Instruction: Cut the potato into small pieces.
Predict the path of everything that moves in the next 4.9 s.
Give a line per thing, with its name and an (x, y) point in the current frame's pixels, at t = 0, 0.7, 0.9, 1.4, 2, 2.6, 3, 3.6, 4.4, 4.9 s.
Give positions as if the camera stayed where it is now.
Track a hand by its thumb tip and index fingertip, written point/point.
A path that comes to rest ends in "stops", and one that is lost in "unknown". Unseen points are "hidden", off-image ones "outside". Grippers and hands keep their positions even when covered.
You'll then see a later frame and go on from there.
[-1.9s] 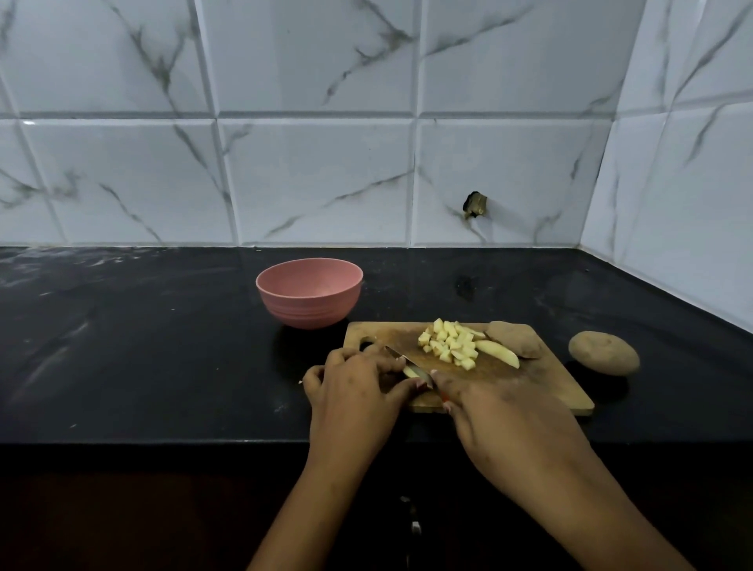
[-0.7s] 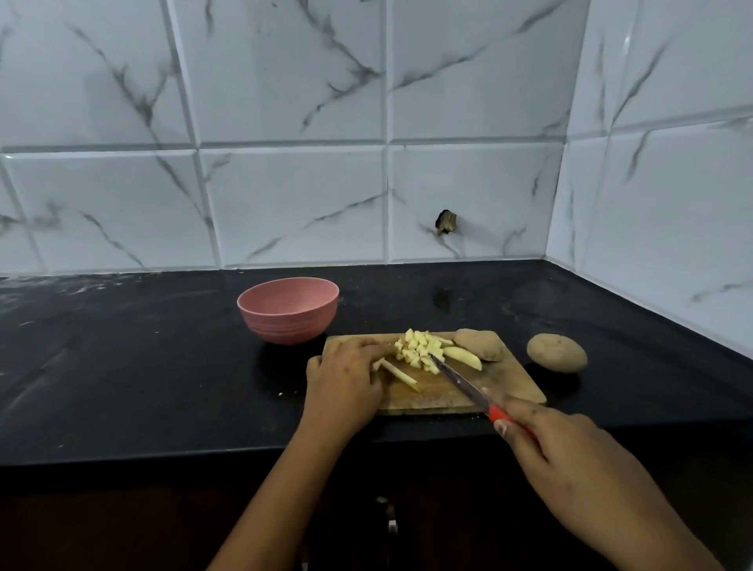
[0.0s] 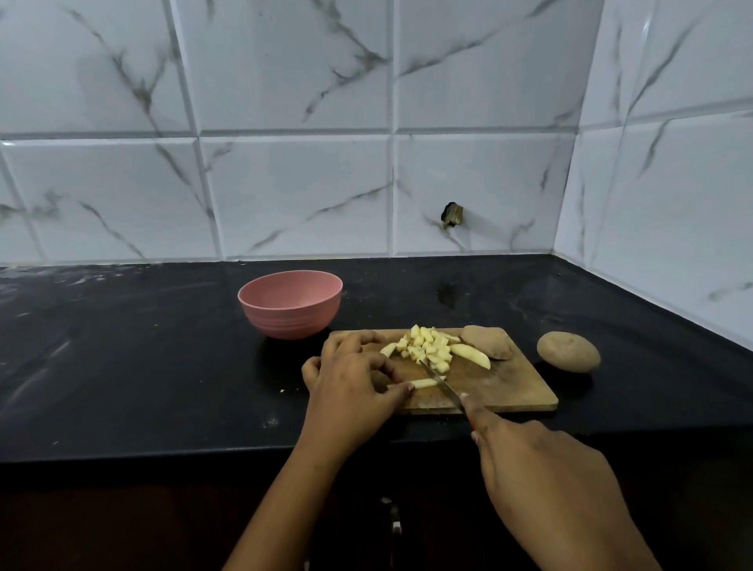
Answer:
knife with red handle: (452, 394) (430, 389) (439, 396) (421, 391) (411, 397) (418, 411) (440, 390) (434, 381) (407, 380) (407, 388)
thin potato strip: (421, 384) (408, 382) (393, 385) (393, 384) (385, 385) (403, 378) hidden hidden hidden hidden
thin potato strip: (388, 350) (388, 350) (388, 350) (388, 350) (388, 350) (388, 350) (394, 347) (385, 366) (385, 370) (382, 372)
left hand: (412, 380)/(401, 380) (400, 378)/(395, 381) (396, 378)/(396, 373) (389, 377)/(389, 375) (387, 374)/(386, 377) (360, 367)/(382, 360) (390, 348)/(404, 338) (376, 357)/(388, 348) (385, 369)/(386, 370) (380, 369)/(382, 369)
right hand: (477, 430)/(456, 366) (451, 411)/(431, 355) (451, 399)/(431, 348) (438, 416)/(420, 352) (431, 419)/(409, 357) (429, 412)/(410, 362) (453, 393)/(433, 368) (446, 381)/(428, 355) (426, 410)/(406, 350) (421, 404)/(403, 349)

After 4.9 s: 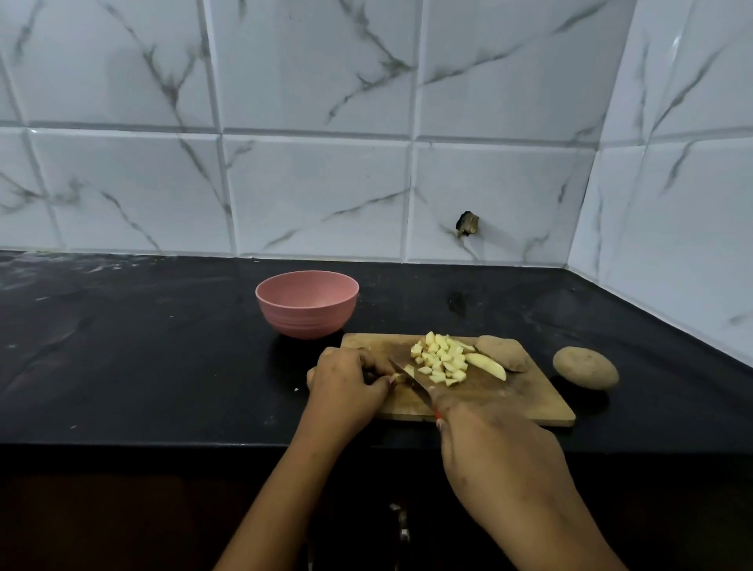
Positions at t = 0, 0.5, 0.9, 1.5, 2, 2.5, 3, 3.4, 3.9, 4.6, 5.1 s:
knife with red handle: (424, 394) (420, 391) (413, 396) (418, 397) (399, 392) (473, 371) (474, 382) (524, 341) (491, 338) (435, 378) (442, 386)
potato wedge with skin: (487, 365) (487, 365) (487, 365) (487, 365) (487, 365) (487, 365) (487, 365) (487, 365) (486, 366) (381, 352) (396, 369)
left hand: (394, 374)/(397, 374) (390, 370)/(390, 370) (389, 372)/(387, 375) (389, 367)/(387, 368) (383, 370)/(384, 377) (418, 356)/(404, 361) (380, 349)/(386, 330) (394, 348)/(393, 332) (405, 344)/(401, 329) (379, 346)/(378, 342) (381, 363)/(402, 358)
right hand: (437, 411)/(421, 355) (430, 389)/(417, 342) (422, 392)/(407, 351) (424, 397)/(412, 352) (415, 420)/(398, 359) (484, 369)/(475, 365) (492, 368)/(486, 384) (522, 350)/(527, 366) (490, 364)/(506, 368) (439, 371)/(439, 368) (452, 383)/(439, 356)

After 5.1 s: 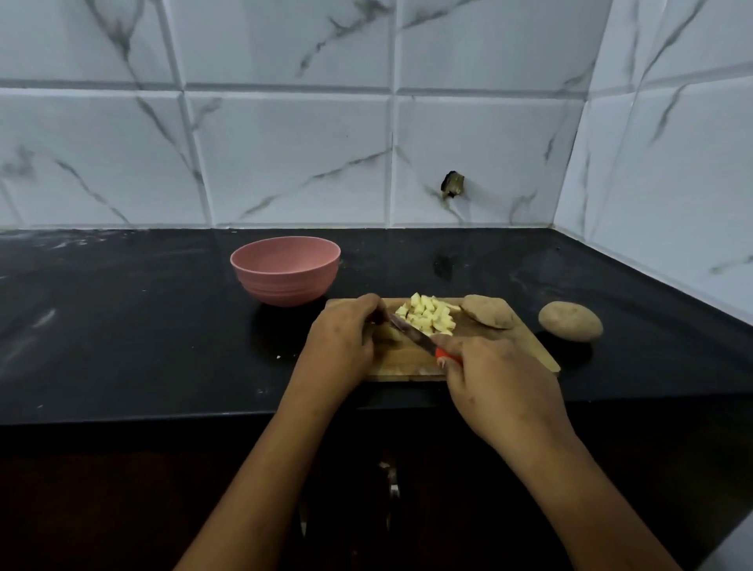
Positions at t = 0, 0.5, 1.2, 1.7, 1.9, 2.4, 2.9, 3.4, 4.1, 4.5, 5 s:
knife with red handle: (428, 345) (481, 332) (438, 268) (435, 282) (434, 280) (434, 283) (447, 273) (453, 267) (472, 249) (436, 337) (444, 338)
potato wedge with skin: (381, 331) (388, 334) (381, 335) (383, 335) (384, 335) (383, 336) (383, 335) (383, 337) (392, 325) (394, 325) (399, 335)
left hand: (366, 326)/(387, 320) (368, 327)/(396, 324) (366, 329)/(390, 329) (370, 329)/(394, 328) (369, 329)/(393, 329) (372, 328)/(394, 330) (372, 327)/(394, 328) (373, 326)/(393, 325) (392, 325)/(399, 310) (392, 328)/(394, 310) (375, 328)/(394, 322)
right hand: (439, 341)/(425, 315) (488, 332)/(472, 312) (455, 295)/(438, 278) (458, 305)/(437, 298) (458, 308)/(439, 301) (459, 306)/(445, 304) (458, 301)/(453, 297) (468, 289)/(450, 284) (463, 269)/(459, 264) (432, 350)/(430, 355) (447, 338)/(444, 360)

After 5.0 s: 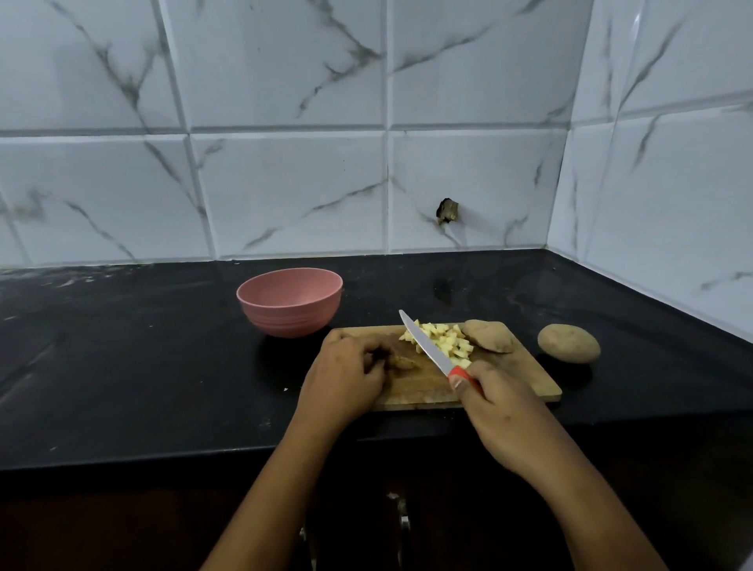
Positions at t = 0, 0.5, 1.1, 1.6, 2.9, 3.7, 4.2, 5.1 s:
knife with red handle: (446, 365) (443, 369) (448, 367) (454, 366) (429, 378) (442, 367) (431, 367) (410, 352)
left hand: (379, 357)/(397, 350) (388, 352)/(385, 331) (396, 354)/(389, 348) (380, 361)/(402, 353) (399, 361)/(405, 359) (402, 342)/(393, 359) (404, 355)/(403, 339) (402, 364)/(401, 351)
right hand: (449, 366)/(447, 387) (447, 373)/(445, 377) (452, 371)/(447, 376) (459, 371)/(454, 382) (444, 395)/(429, 347) (462, 379)/(444, 325) (447, 378)/(433, 330) (423, 370)/(413, 363)

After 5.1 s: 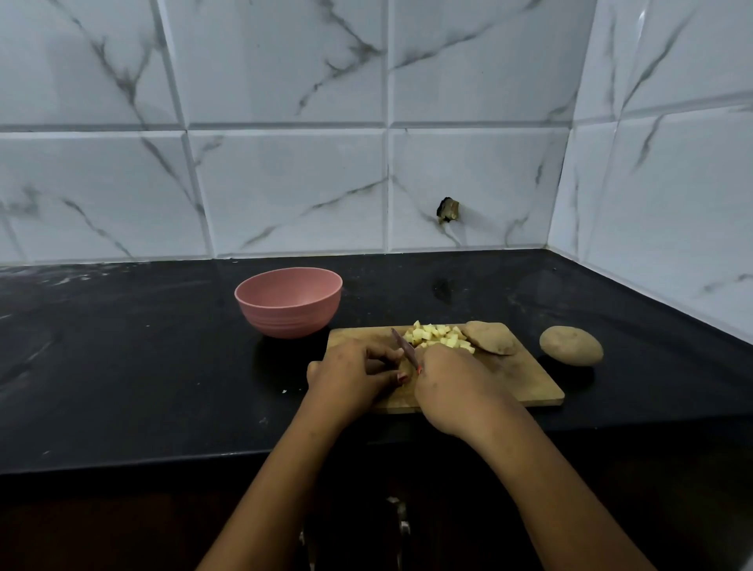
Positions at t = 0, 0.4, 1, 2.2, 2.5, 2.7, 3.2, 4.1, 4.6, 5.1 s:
knife with red handle: (411, 354) (412, 363) (452, 416) (505, 372) (448, 398) (441, 398) (440, 400) (422, 396) (458, 397) (443, 393)
potato wedge with skin: (405, 370) (404, 370) (400, 359) (411, 378) (406, 377) (406, 376) (406, 376) (391, 376) (389, 371) (406, 368)
left hand: (403, 366)/(402, 353) (406, 373)/(406, 357) (387, 362)/(403, 339) (409, 371)/(409, 367) (404, 373)/(406, 370) (404, 371)/(405, 368) (406, 369)/(403, 376) (396, 370)/(401, 367) (395, 368)/(398, 361) (406, 365)/(408, 356)
right hand: (424, 372)/(414, 365) (430, 388)/(416, 385) (467, 416)/(457, 431) (524, 371)/(497, 359) (459, 398)/(446, 350) (459, 408)/(452, 381) (464, 436)/(446, 369) (444, 414)/(425, 356) (474, 401)/(454, 363) (458, 405)/(433, 358)

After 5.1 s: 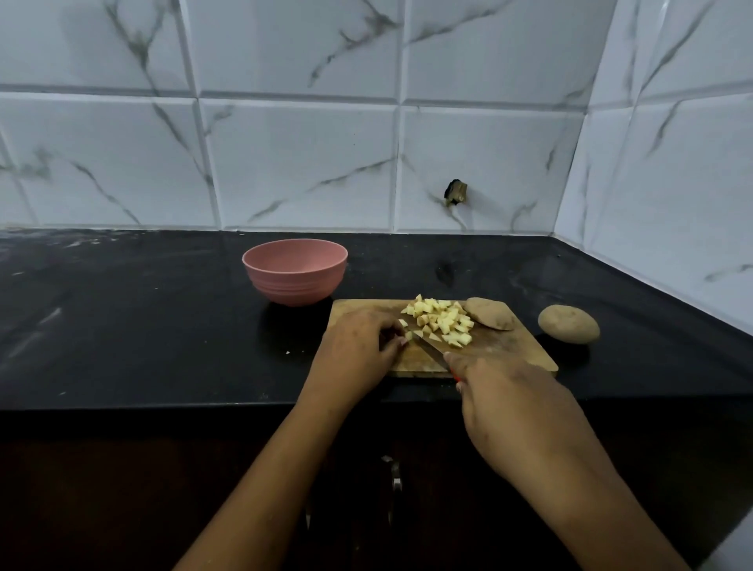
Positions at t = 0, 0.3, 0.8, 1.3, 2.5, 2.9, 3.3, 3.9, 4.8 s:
knife with red handle: (440, 358) (438, 354) (457, 367) (440, 346) (410, 342) (393, 328) (404, 340) (418, 348) (401, 331)
potato wedge with skin: (406, 337) (408, 339) (392, 318) (395, 336) (395, 334) (392, 334) (388, 336) (386, 336) (395, 332)
left hand: (406, 333)/(408, 326) (405, 334)/(405, 331) (389, 327)/(387, 297) (388, 326)/(393, 322) (387, 323)/(389, 324) (387, 323)/(389, 321) (380, 332)/(374, 315) (383, 333)/(365, 319) (384, 324)/(379, 315)
right hand: (454, 369)/(433, 325) (458, 366)/(435, 318) (468, 369)/(452, 353) (449, 346)/(436, 311) (427, 352)/(411, 304) (417, 352)/(399, 318) (421, 353)/(405, 303) (434, 354)/(413, 308) (423, 358)/(406, 305)

